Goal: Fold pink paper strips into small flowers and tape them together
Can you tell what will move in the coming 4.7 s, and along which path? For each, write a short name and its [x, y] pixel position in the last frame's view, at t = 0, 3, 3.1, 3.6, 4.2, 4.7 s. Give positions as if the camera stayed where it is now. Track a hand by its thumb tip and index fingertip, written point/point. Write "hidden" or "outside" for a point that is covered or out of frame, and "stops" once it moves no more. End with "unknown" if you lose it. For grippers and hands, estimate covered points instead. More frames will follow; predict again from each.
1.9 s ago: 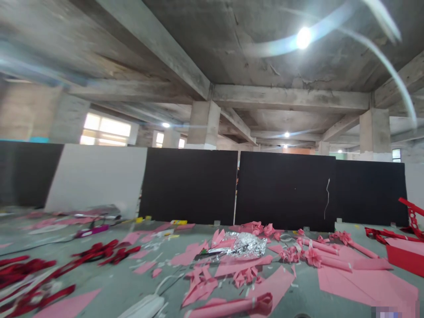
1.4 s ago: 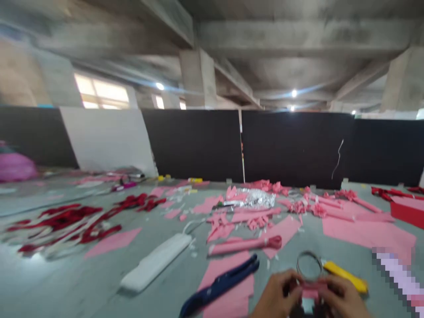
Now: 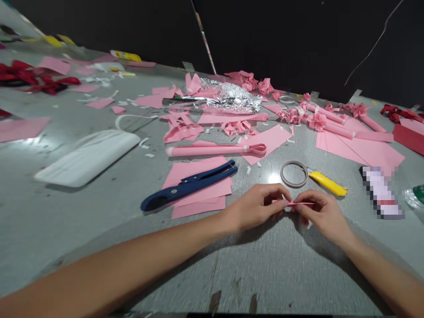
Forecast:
folded pink paper strip: [296, 204] [288, 199] [287, 199] [288, 200] [291, 220] [291, 220]
right hand: [291, 206]/[292, 208] [297, 199]/[295, 207] [296, 200]/[295, 210] [295, 200]/[296, 210] [297, 198]/[297, 204] [299, 197]/[292, 198]

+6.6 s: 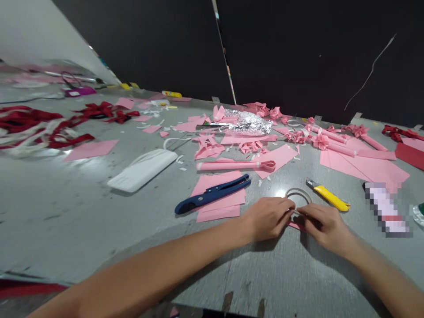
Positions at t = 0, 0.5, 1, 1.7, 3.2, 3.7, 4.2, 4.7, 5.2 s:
left hand: [291, 213]/[291, 214] [291, 213]/[289, 215] [298, 209]/[289, 210] [301, 216]/[287, 211] [292, 209]/[293, 205] [300, 220]/[287, 214] [299, 221]/[287, 214] [299, 222]/[287, 214] [297, 212]/[289, 207]

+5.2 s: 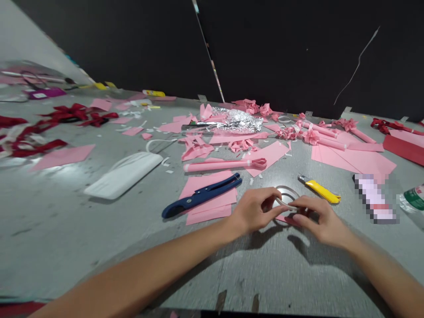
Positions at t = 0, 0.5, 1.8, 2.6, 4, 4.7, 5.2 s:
folded pink paper strip: [285, 219] [285, 219] [285, 219] [285, 219] [293, 218] stops
thin tape roll: [287, 202] [293, 197] [294, 188] stops
left hand: [289, 207]/[281, 202] [283, 207]/[289, 206] [276, 185]/[275, 179] [285, 204]/[286, 204] [288, 231]/[288, 225] [287, 229]/[288, 224] [287, 227]/[288, 224]
right hand: [294, 213]/[286, 212] [289, 208]/[282, 213] [293, 202]/[287, 201] [289, 207]/[287, 213] [303, 218]/[311, 224] [302, 218]/[312, 223] [302, 219]/[315, 223]

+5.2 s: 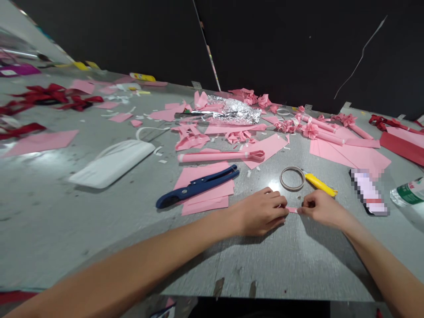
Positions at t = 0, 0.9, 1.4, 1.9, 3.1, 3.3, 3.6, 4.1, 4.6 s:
left hand: [284, 219]/[284, 216] [285, 219]/[284, 217] [286, 217]/[284, 216] [285, 216]/[284, 216] [286, 210]/[291, 208] [286, 209]/[287, 207] [286, 210]/[282, 213] [287, 208]/[289, 210] [290, 204]/[283, 207]
right hand: [299, 211]/[311, 216] [299, 210]/[312, 214] [295, 209]/[307, 214] [297, 210]/[309, 215] [294, 207]/[295, 206] [294, 207]/[290, 204] [291, 209]/[290, 214] [287, 208]/[284, 207] [280, 211]/[287, 220]

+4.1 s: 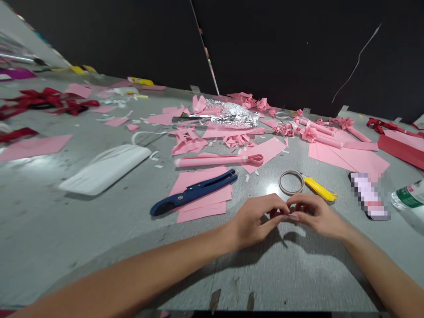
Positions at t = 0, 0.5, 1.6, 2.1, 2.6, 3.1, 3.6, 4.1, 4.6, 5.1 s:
folded pink paper strip: [284, 215] [291, 222] [293, 224] [290, 216] [287, 222] [288, 221] [284, 220] [283, 222] [280, 227] [288, 216]
left hand: [286, 214]/[288, 216] [289, 209]/[282, 213] [283, 206]/[283, 217] [279, 201]/[279, 206] [282, 205]/[283, 206] [283, 208]/[285, 210] [282, 209]/[285, 213] [283, 210]/[286, 213] stops
right hand: [287, 214]/[283, 213] [279, 216]/[286, 226] [280, 212]/[285, 222] [282, 205]/[286, 218] [282, 211]/[283, 217] [283, 211]/[284, 227] [282, 212]/[277, 224] [282, 215]/[278, 223] [281, 217]/[281, 221] [283, 215]/[282, 220]

